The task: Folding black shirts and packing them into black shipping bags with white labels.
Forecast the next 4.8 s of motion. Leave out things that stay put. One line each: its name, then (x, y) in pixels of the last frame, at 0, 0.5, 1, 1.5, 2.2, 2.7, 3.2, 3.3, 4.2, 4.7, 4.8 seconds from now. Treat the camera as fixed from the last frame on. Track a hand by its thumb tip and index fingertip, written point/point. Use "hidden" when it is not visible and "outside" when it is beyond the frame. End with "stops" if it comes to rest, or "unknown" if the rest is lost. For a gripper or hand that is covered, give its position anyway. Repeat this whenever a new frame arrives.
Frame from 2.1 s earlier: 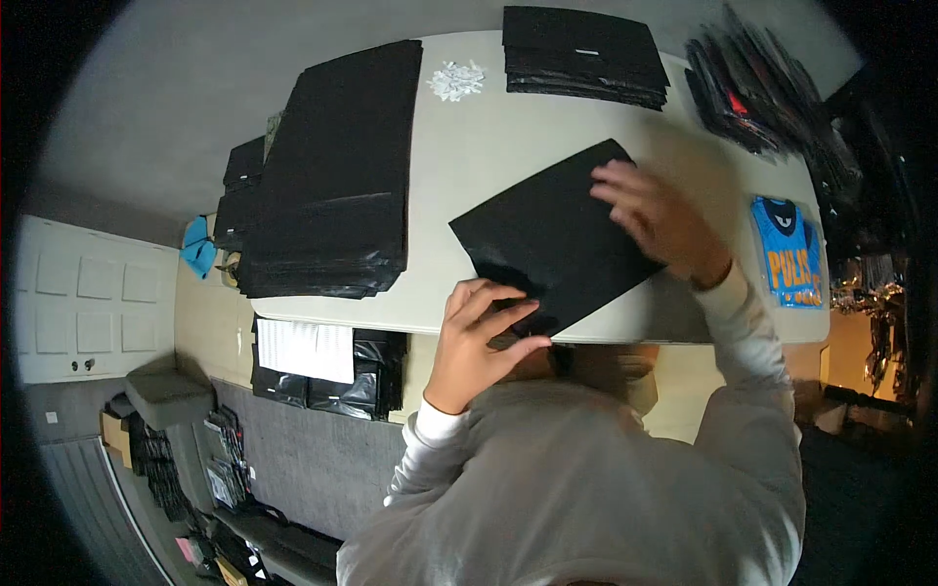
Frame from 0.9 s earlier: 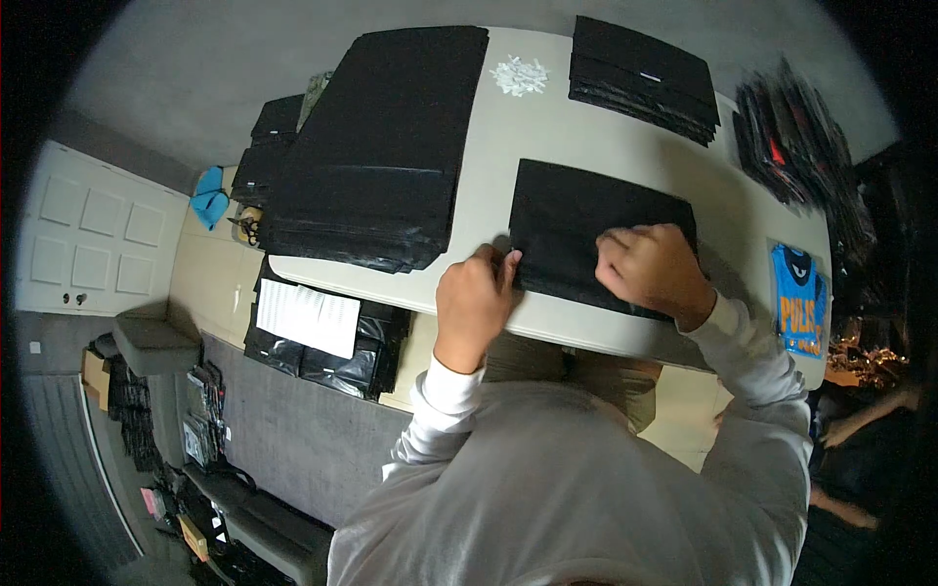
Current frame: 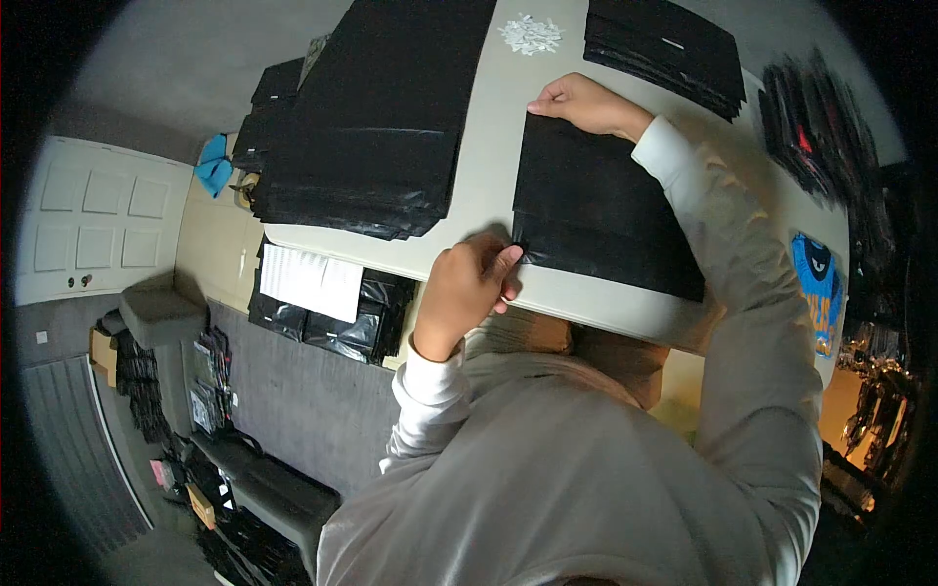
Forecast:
folded black shipping bag: (604, 209) (604, 214) (609, 219) (629, 219) (638, 226) (646, 227) (632, 229) (632, 228) (634, 231) (680, 244) (680, 244)
left hand: (517, 249)/(510, 269) (501, 234)/(504, 256) (495, 240)/(482, 263) (524, 233)/(525, 208) (500, 235)/(522, 225) (567, 247)/(588, 230) (571, 198)/(576, 187) (550, 107)/(544, 102) (517, 56)/(507, 53) (590, 223)/(586, 214) (604, 239)/(593, 227)
right hand: (524, 112)/(531, 112) (528, 107)/(532, 107) (524, 112)/(530, 106) (647, 264)/(652, 239) (696, 286)/(694, 266) (620, 280)/(629, 231) (605, 298)/(611, 259) (607, 296)/(611, 257) (599, 302)/(619, 263) (631, 269)/(649, 243) (628, 256)/(634, 246)

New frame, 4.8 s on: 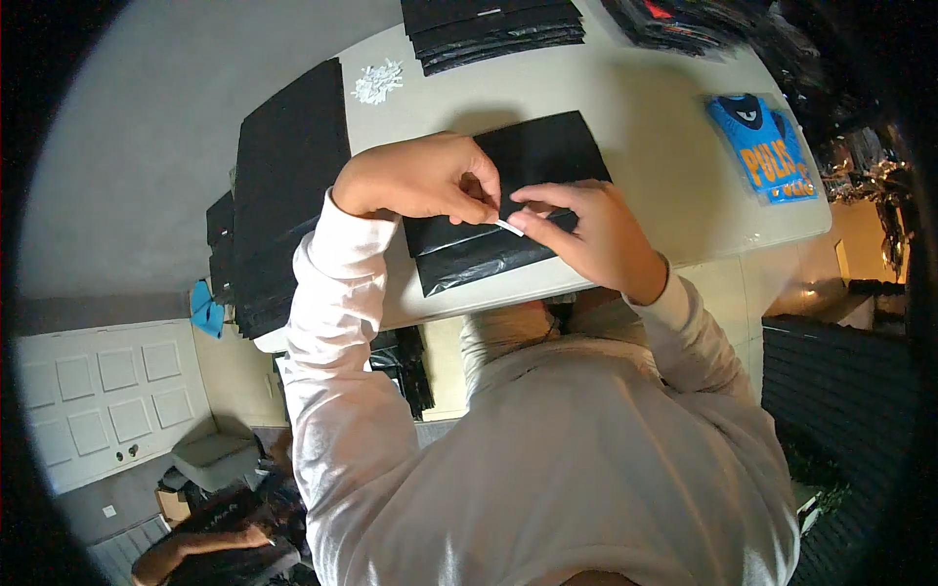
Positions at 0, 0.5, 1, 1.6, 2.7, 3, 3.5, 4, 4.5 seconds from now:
folded black shipping bag: (516, 179) (516, 179) (495, 190) (512, 186) (505, 199) stops
small white label: (510, 227) (505, 194) (500, 214) (511, 223) stops
left hand: (492, 219)/(486, 214) (495, 185)/(501, 189) (509, 196)/(505, 194) (517, 216)/(513, 207) (486, 245)/(492, 232) (423, 241)/(418, 231) (378, 257)/(373, 253) (379, 266)/(379, 266) (584, 320)/(591, 311)
right hand: (518, 221)/(526, 208) (509, 201)/(512, 199) (531, 214)/(535, 206) (544, 238)/(537, 220) (536, 243)/(527, 222) (561, 294)/(556, 274) (636, 290)/(627, 310) (632, 280)/(616, 297) (629, 284)/(616, 293)

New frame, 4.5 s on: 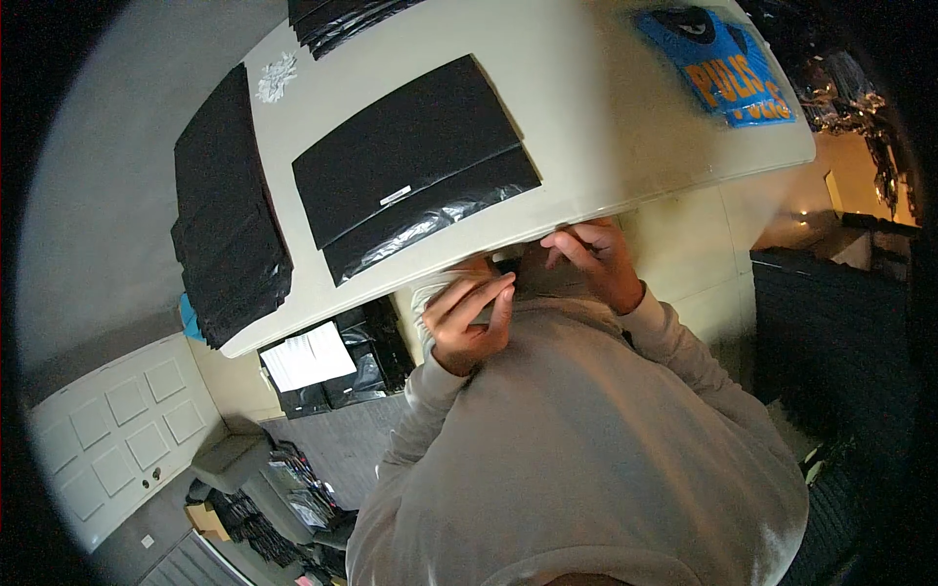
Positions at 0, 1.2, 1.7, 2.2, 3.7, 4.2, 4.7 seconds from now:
piece of clear tape: hidden (494, 255) (422, 218) (404, 198) (414, 200) (410, 199) hidden
left hand: (504, 285)/(508, 274) (455, 252)/(495, 264) (405, 220)/(404, 219) (395, 189)/(393, 185) (408, 195)/(398, 180) (405, 238)/(404, 217) (374, 266)/(373, 241)
right hand: (558, 236)/(548, 247) (500, 275)/(496, 290) (428, 243)/(423, 252) (405, 220)/(401, 228) (412, 262)/(414, 265) (460, 241)/(427, 198) (509, 227)/(471, 173)

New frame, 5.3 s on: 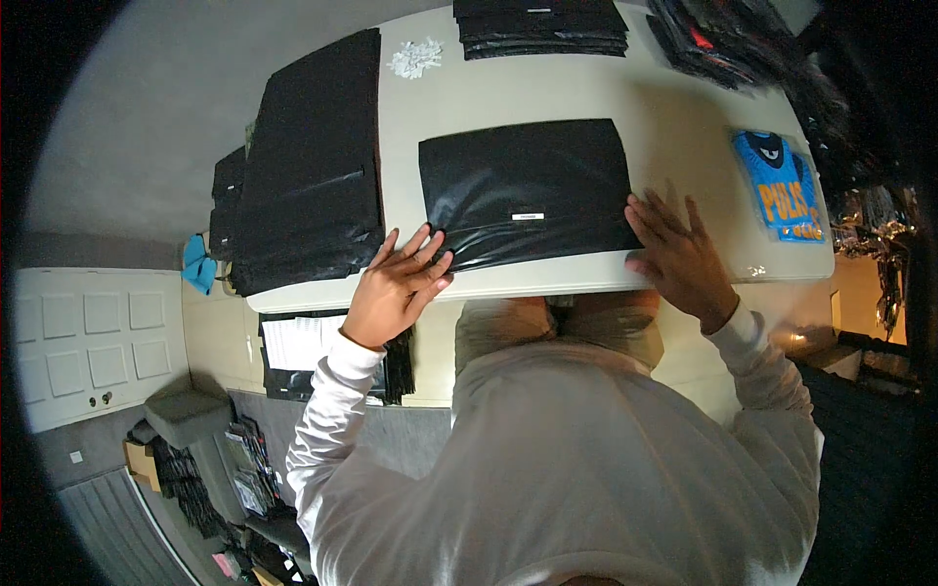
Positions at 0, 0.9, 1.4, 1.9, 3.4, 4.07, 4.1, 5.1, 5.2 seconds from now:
folded black shipping bag: (528, 192) (535, 193) (544, 158) (551, 21) (525, 2) outside stops
small white label: (528, 217) (534, 223) (546, 202) (549, 44) hidden (537, 5) stops
left hand: (444, 283)/(450, 261) (448, 283)/(454, 262) (411, 149)/(407, 124) (473, 73)/(482, 79) (512, 101)/(509, 84) (521, 107)/(513, 93) (520, 107)/(513, 92) (503, 98)/(499, 88) (480, 92)/(476, 81)
right hand: (632, 266)/(634, 211) (525, 138)/(528, 136) (558, 113)/(553, 102) outside (525, 33)/outside (562, 34)/(556, 18) (560, 32)/(555, 16) (529, 249)/(540, 187) (521, 247)/(535, 184)

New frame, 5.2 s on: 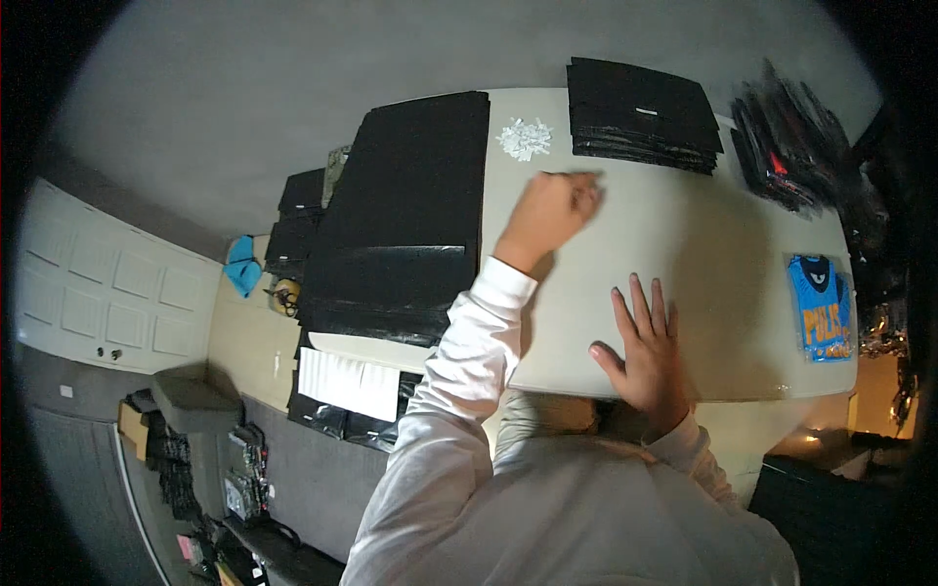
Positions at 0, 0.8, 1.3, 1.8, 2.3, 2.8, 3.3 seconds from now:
empty black shipping bag: (405, 212) (402, 207) (400, 202) (384, 231) (441, 283) (583, 361) (648, 325)
left hand: (586, 196)/(582, 182) (447, 226)/(440, 218) (411, 201)/(406, 201) (255, 249)/(272, 246) (253, 281)/(290, 250) (456, 339)/(453, 317) (543, 241)/(513, 129)

